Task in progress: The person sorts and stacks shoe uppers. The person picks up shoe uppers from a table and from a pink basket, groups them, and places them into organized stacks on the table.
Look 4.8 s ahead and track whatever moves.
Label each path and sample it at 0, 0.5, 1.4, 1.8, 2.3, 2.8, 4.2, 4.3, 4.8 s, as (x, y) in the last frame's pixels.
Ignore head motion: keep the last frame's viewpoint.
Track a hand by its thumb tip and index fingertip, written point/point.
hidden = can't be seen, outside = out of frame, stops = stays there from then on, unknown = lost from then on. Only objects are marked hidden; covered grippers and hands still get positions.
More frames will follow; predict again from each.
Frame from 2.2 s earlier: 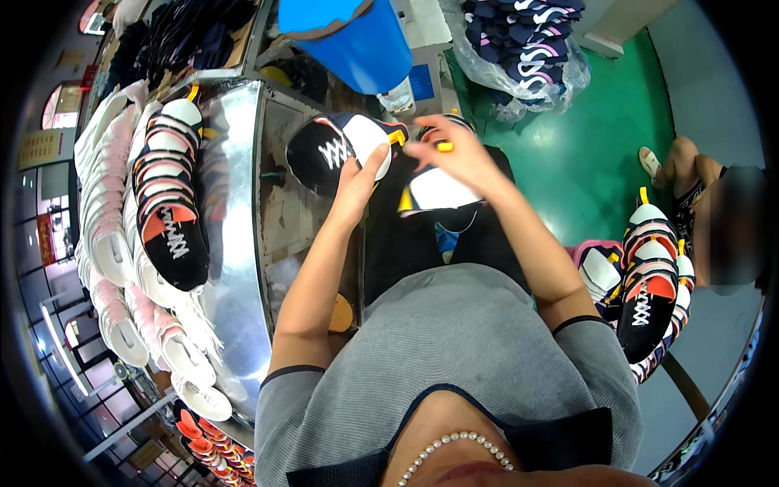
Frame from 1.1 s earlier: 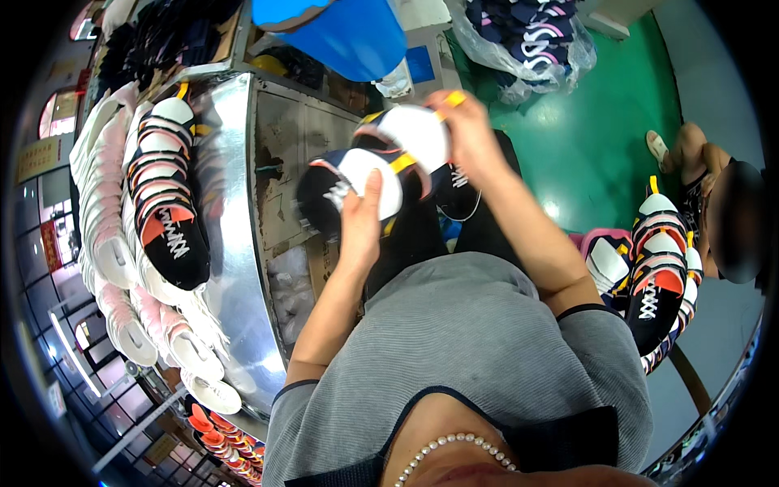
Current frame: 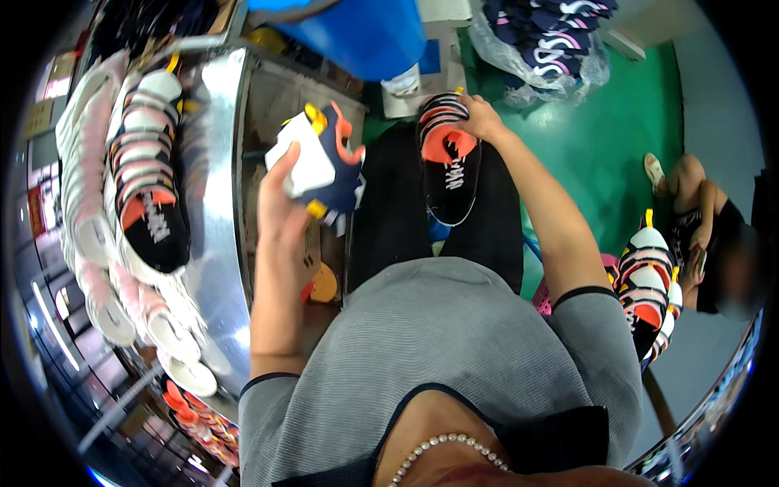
black and white shoe upper: (316, 170) (160, 268) (162, 247) (162, 247) (162, 247) (162, 247) hidden hidden hidden
black and white shoe upper: (314, 149) (151, 239) hidden hidden hidden hidden hidden hidden hidden
black and white shoe upper: hidden hidden (390, 175) (345, 117) (376, 108) (331, 162) (171, 279) (164, 272) (172, 273)
black and white shoe upper: hidden hidden (448, 143) (430, 159) (437, 146) (364, 138) (156, 249) (151, 238) hidden
small stack of shoe uppers: (449, 158) (456, 166) (481, 133) (481, 133) (481, 133) (481, 133) (476, 120) (480, 128) (446, 203)
left hand: (294, 139)/(318, 124) (148, 222)/(143, 221) (413, 154)/(427, 153) (386, 113)/(391, 110) (370, 67)/(390, 65) (386, 134)/(379, 121) (155, 232)/(150, 229) (146, 216)/(140, 212) (391, 242)/(406, 204)
right hand: (455, 122)/(461, 101) (487, 136)/(487, 115) (484, 120)/(484, 109) (407, 109)/(419, 102) (433, 62)/(432, 78) (411, 106)/(406, 100) (509, 102)/(528, 77) (518, 111)/(541, 86) (474, 166)/(516, 126)

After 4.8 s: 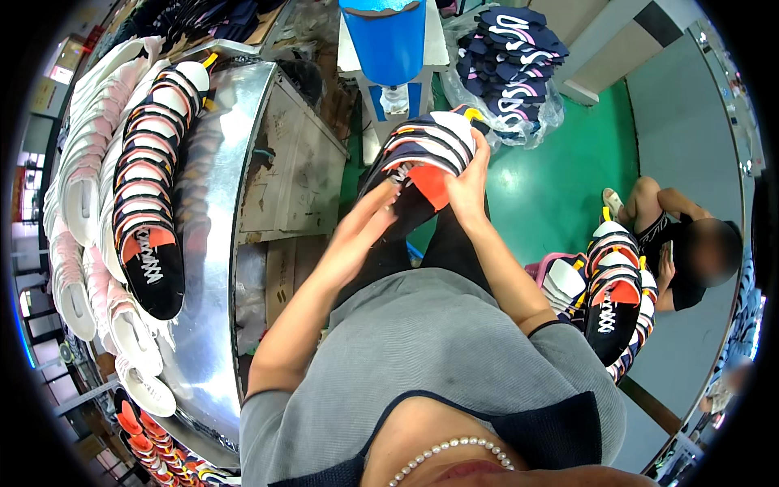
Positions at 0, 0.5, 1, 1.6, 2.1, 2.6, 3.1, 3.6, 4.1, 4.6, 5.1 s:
small stack of shoe uppers: (420, 170) (446, 172) (409, 149) (427, 149) (426, 171) (394, 137) (343, 159) (333, 116) (356, 122) (170, 297) (157, 295)
black and white shoe upper: hidden (368, 171) (346, 116) (319, 166) (322, 154) (347, 126) (301, 186) (293, 137) hidden hidden hidden
left hand: (376, 208)/(386, 187) (383, 152)/(392, 157) (374, 107)/(373, 107) (338, 137)/(345, 138) (372, 134)/(368, 130) (347, 94)/(357, 94) (381, 160)/(361, 146) (354, 111)/(348, 104) (344, 101)/(351, 104) (166, 301)/(161, 287) (155, 259)/(150, 252)
right hand: (439, 167)/(469, 129) (482, 140)/(480, 134) (397, 110)/(400, 118) (462, 103)/(454, 108) (403, 132)/(416, 123) (394, 89)/(394, 98) (395, 116)/(390, 127) (394, 99)/(393, 109) (402, 84)/(399, 90) (350, 175)/(349, 180) (404, 220)/(403, 222)

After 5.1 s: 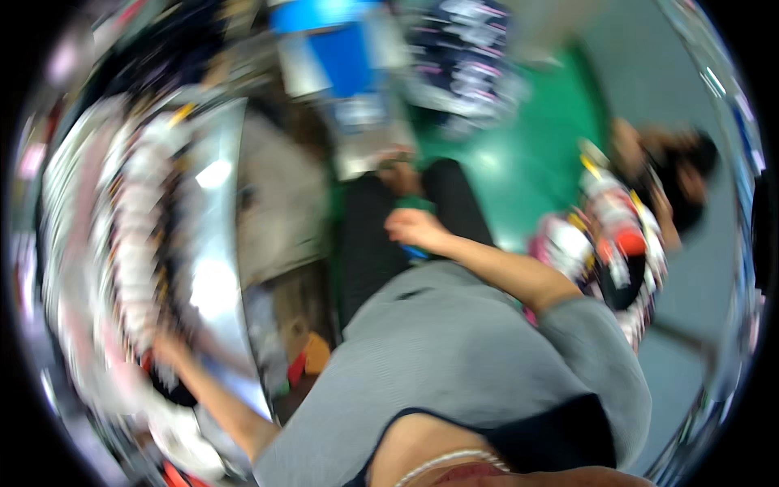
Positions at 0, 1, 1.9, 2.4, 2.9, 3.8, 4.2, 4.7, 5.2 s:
small stack of shoe uppers: (168, 363) hidden (164, 389) stops
small stack of shoe uppers: (618, 253) (600, 226) (358, 246) (368, 253) (379, 242) (379, 242) (379, 242) (379, 242) (388, 226)
black and white shoe upper: hidden hidden hidden (304, 230) (253, 186) (260, 187) (254, 184) (303, 156) (187, 391)
black and white shoe upper: hidden hidden hidden (325, 194) (336, 189) (345, 157) (295, 159) (302, 136) (183, 374)
left hand: (156, 328)/(149, 322) (464, 209)/(468, 191) (369, 211)/(379, 221) (301, 183)/(318, 181) (263, 165)/(274, 161) (258, 162)/(268, 156) (311, 152)/(303, 144) (287, 118)/(298, 115) (180, 378)/(172, 353)
right hand: (389, 227)/(388, 229) (602, 204)/(605, 167) (407, 204)/(410, 221) (389, 189)/(387, 176) (321, 149)/(321, 141) (376, 96)/(371, 110) (325, 130)/(330, 133) (336, 96)/(338, 105) (393, 193)/(387, 180)

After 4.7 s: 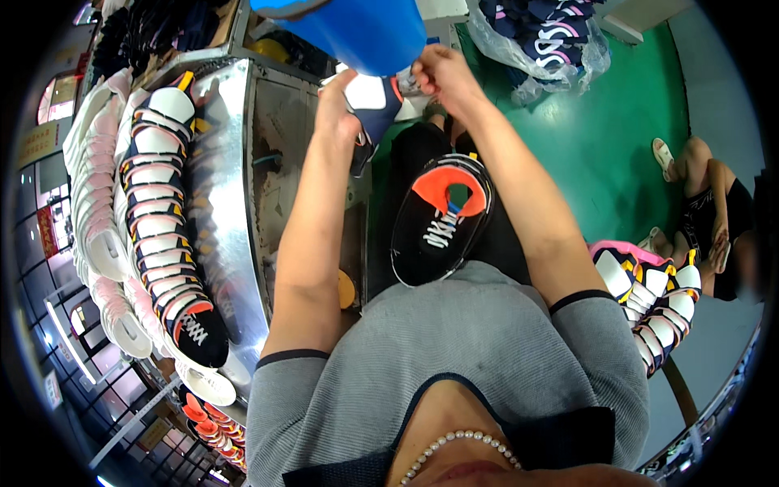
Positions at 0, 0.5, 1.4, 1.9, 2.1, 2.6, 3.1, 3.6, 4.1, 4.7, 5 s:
small stack of shoe uppers: (441, 219) (451, 210) (401, 248) (499, 211) (464, 232) (427, 165) (429, 161) (321, 174) (351, 151) (243, 385) hidden
black and white shoe upper: (369, 119) (217, 373) hidden hidden (220, 367) (220, 367) (220, 367) (220, 367) (220, 367) hidden hidden
black and white shoe upper: (371, 95) (215, 359) hidden hidden hidden hidden hidden hidden hidden hidden hidden
black and white shoe upper: hidden hidden hidden (336, 211) (364, 175) (335, 142) (326, 142) (302, 180) (366, 177) (252, 403) hidden
left hand: (355, 71)/(370, 67) (212, 368)/(205, 336) (354, 232)/(390, 215) (354, 195)/(364, 180) (386, 164)/(390, 158) (375, 128)/(372, 118) (323, 119)/(341, 110) (376, 146)/(368, 131) (336, 109)/(353, 104) (224, 361)/(223, 362) (216, 295)/(209, 298)
right hand: (420, 54)/(421, 64) (465, 170)/(462, 153) (385, 206)/(451, 127) (479, 146)/(477, 136) (423, 173)/(434, 143) (402, 113)/(407, 108) (452, 80)/(450, 89) (402, 118)/(401, 117) (420, 75)/(417, 83) (358, 197)/(356, 198) (366, 211)/(368, 211)

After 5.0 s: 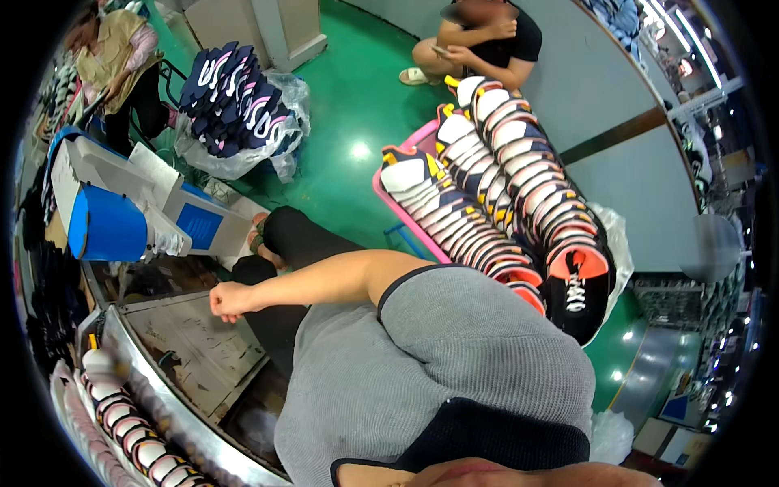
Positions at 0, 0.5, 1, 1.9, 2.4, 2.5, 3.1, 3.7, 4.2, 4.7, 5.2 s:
long stack of shoe uppers: (536, 195) (536, 195) (536, 195) (540, 225) (544, 213) (547, 220) (566, 230) (256, 313) (268, 308) (269, 290) (286, 287)
left hand: (218, 472)/(218, 480) (219, 260)/(212, 236) (479, 277)/(482, 239) (541, 266)/(529, 239) (552, 267)/(543, 242) (557, 274)/(548, 247) (549, 268)/(541, 235) (220, 283)/(211, 265) (238, 303)/(220, 289) (272, 275)/(273, 298) (236, 297)/(248, 284)
right hand: (216, 313)/(219, 313) (300, 214)/(294, 193) (599, 190)/(600, 187) (562, 190)/(547, 205) (570, 196)/(554, 205) (574, 202)/(560, 208) (568, 159)/(542, 144) (229, 216)/(233, 216) (255, 254)/(258, 242) (266, 257)/(263, 241) (268, 249)/(264, 237)

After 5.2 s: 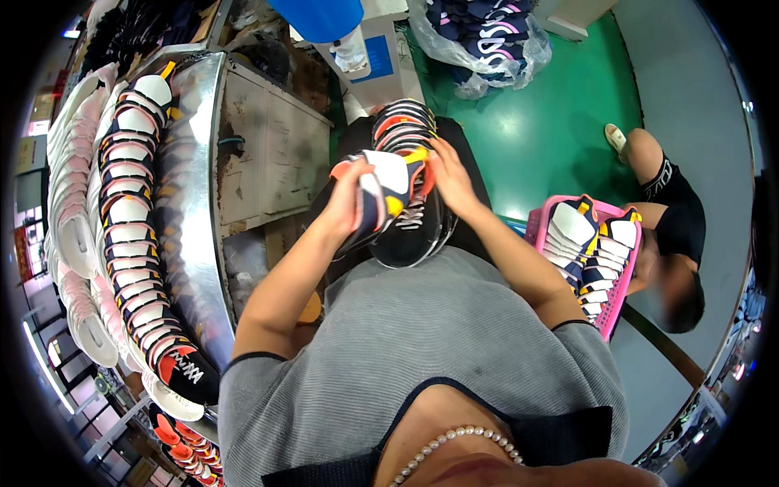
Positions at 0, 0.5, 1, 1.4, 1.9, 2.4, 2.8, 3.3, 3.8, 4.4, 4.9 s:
long stack of shoe uppers: (410, 195) (404, 182) (404, 182) (404, 182) (404, 182) (404, 182) (411, 178) (429, 173) (373, 179) (409, 193) (409, 193)
black and white shoe upper: (362, 207) (259, 142) (289, 82) (287, 75) (282, 116) (321, 94) (184, 309) (189, 374) (193, 384) stops
black and white shoe upper: (389, 180) (354, 138) (367, 105) (366, 108) (319, 86) (331, 77) (183, 288) (166, 355) hidden hidden hidden
black and white shoe upper: hidden hidden hidden hidden hidden hidden hidden hidden (326, 182) (292, 146) (293, 93)
nested black and white shoe uppers: hidden hidden hidden hidden hidden hidden hidden hidden (358, 114) (393, 141) (373, 134)
left hand: (372, 167)/(389, 166) (264, 127)/(277, 122) (330, 70)/(336, 71) (290, 64)/(303, 58) (340, 85)/(332, 78) (323, 57)/(331, 56) (193, 299)/(189, 277) (160, 345)/(158, 344) (330, 179)/(358, 169) (310, 120)/(320, 123) (330, 70)/(337, 76)
right hand: (431, 154)/(433, 139) (346, 94)/(352, 89) (361, 64)/(362, 68) (387, 39)/(385, 51) (359, 61)/(365, 64) (371, 43)/(370, 48) (415, 161)/(404, 136) (440, 148)/(430, 117) (385, 119)/(411, 84) (419, 88)/(417, 90) (345, 93)/(365, 79)

